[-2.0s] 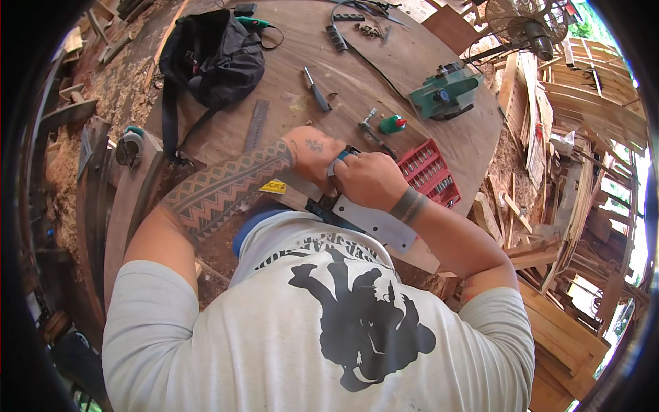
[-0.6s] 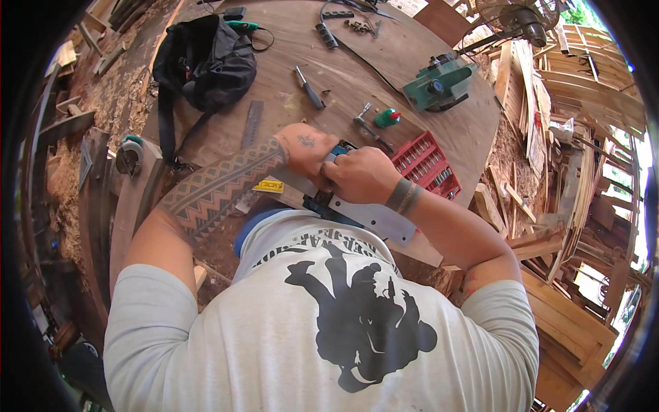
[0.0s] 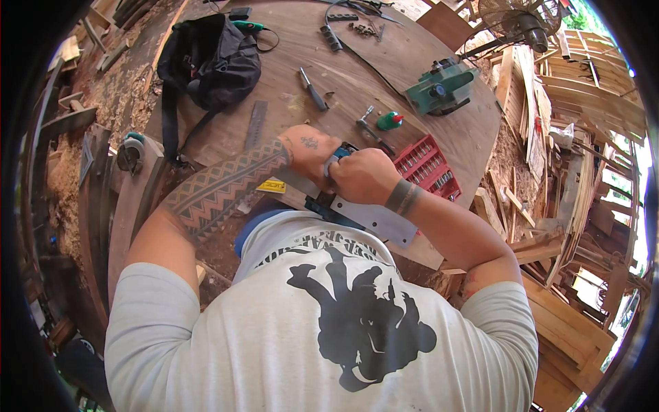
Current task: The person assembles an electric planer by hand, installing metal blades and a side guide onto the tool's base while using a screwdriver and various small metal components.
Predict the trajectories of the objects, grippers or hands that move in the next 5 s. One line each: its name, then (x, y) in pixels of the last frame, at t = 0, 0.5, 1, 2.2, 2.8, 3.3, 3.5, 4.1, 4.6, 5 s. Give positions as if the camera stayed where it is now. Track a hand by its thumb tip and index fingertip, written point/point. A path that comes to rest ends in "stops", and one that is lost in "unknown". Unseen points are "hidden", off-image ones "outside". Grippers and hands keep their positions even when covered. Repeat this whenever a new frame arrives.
blue electric planer with silver base: (359, 211) (360, 211) (360, 211) (349, 194) (356, 196) (352, 197) (349, 197) stops
left hand: (325, 191)/(328, 152) (325, 191)/(328, 152) (325, 193)/(326, 154) (322, 192)/(324, 155) (331, 178)/(326, 153) (336, 170)/(332, 143) (335, 168)/(332, 142) (339, 166)/(332, 148) (341, 167)/(333, 147) unknown
right hand: (339, 185)/(347, 179) (338, 186)/(350, 181) (338, 184)/(346, 178) (338, 99)/(337, 86) (359, 163)/(360, 156) (336, 193)/(345, 187) (333, 192)/(342, 187) (340, 191)/(343, 185) (342, 188)/(345, 179) (336, 191)/(341, 183)

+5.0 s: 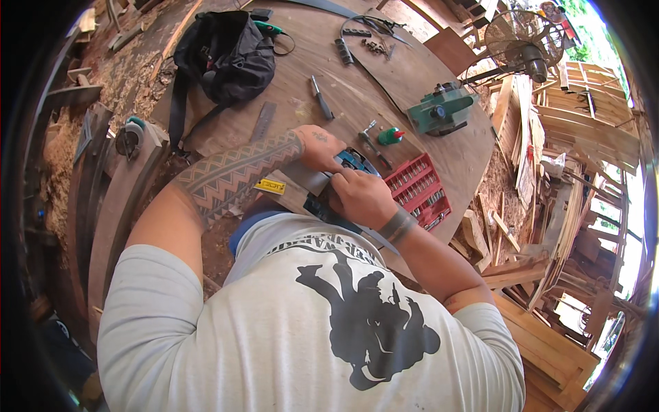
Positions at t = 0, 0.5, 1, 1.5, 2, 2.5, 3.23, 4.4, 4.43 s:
right hand: (335, 196)/(341, 188) (330, 196)/(339, 190) (330, 195)/(340, 190) (332, 194)/(344, 189) (332, 193)/(342, 187) (333, 193)/(344, 194) (332, 193)/(343, 192) (348, 125)/(348, 121) (353, 130)/(352, 127)

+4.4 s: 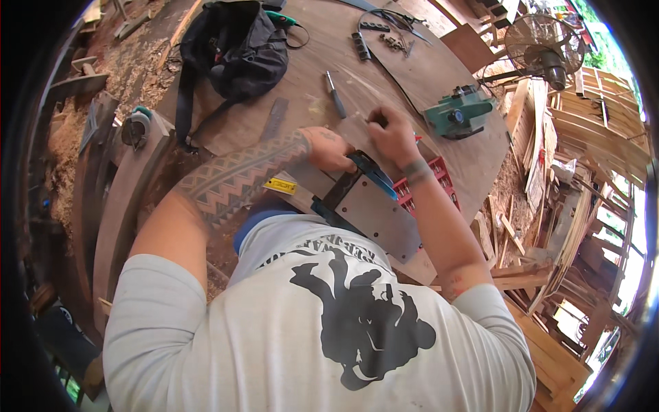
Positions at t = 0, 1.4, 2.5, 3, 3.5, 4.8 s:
metal socket wrench with dark handle: (389, 147) (389, 147) (389, 147) (389, 147) (389, 147) (376, 141)
left hand: (353, 170)/(348, 159) (357, 169)/(350, 154) (358, 167)/(348, 153) (359, 170)/(350, 154) (361, 167)/(351, 153) (359, 138)/(365, 119)
right hand: (369, 130)/(368, 127) (334, 203)/(340, 197) (335, 204)/(344, 197) (339, 204)/(349, 202) (340, 203)/(348, 200) (377, 134)/(371, 137)

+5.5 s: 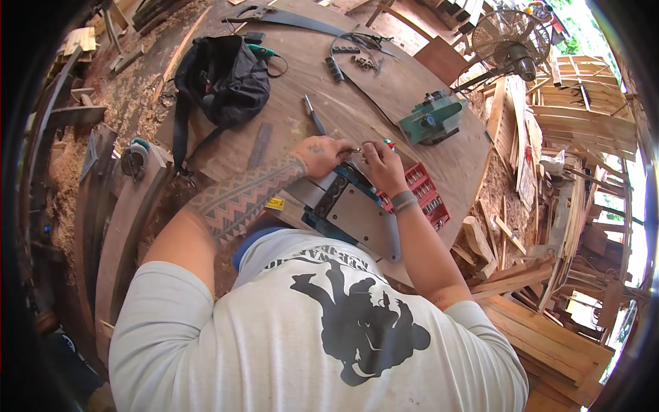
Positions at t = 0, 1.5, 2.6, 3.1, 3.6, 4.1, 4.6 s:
metal socket wrench with dark handle: (360, 156) (349, 167) (342, 172) (335, 169) (330, 168) (336, 167) (341, 167)
blue electric planer with silver base: (347, 208) (360, 214) (356, 217) stops
left hand: (345, 154)/(344, 150) (340, 205)/(341, 172) (343, 190)/(353, 168) (334, 183)/(338, 173) (334, 184)/(337, 173) (336, 183)/(340, 175) (338, 183)/(343, 175)
right hand: (365, 146)/(364, 153) (360, 181)/(355, 179) (348, 182)/(354, 171) (342, 181)/(344, 174) (339, 181)/(347, 175) (341, 185)/(355, 183) (345, 187)/(356, 180)

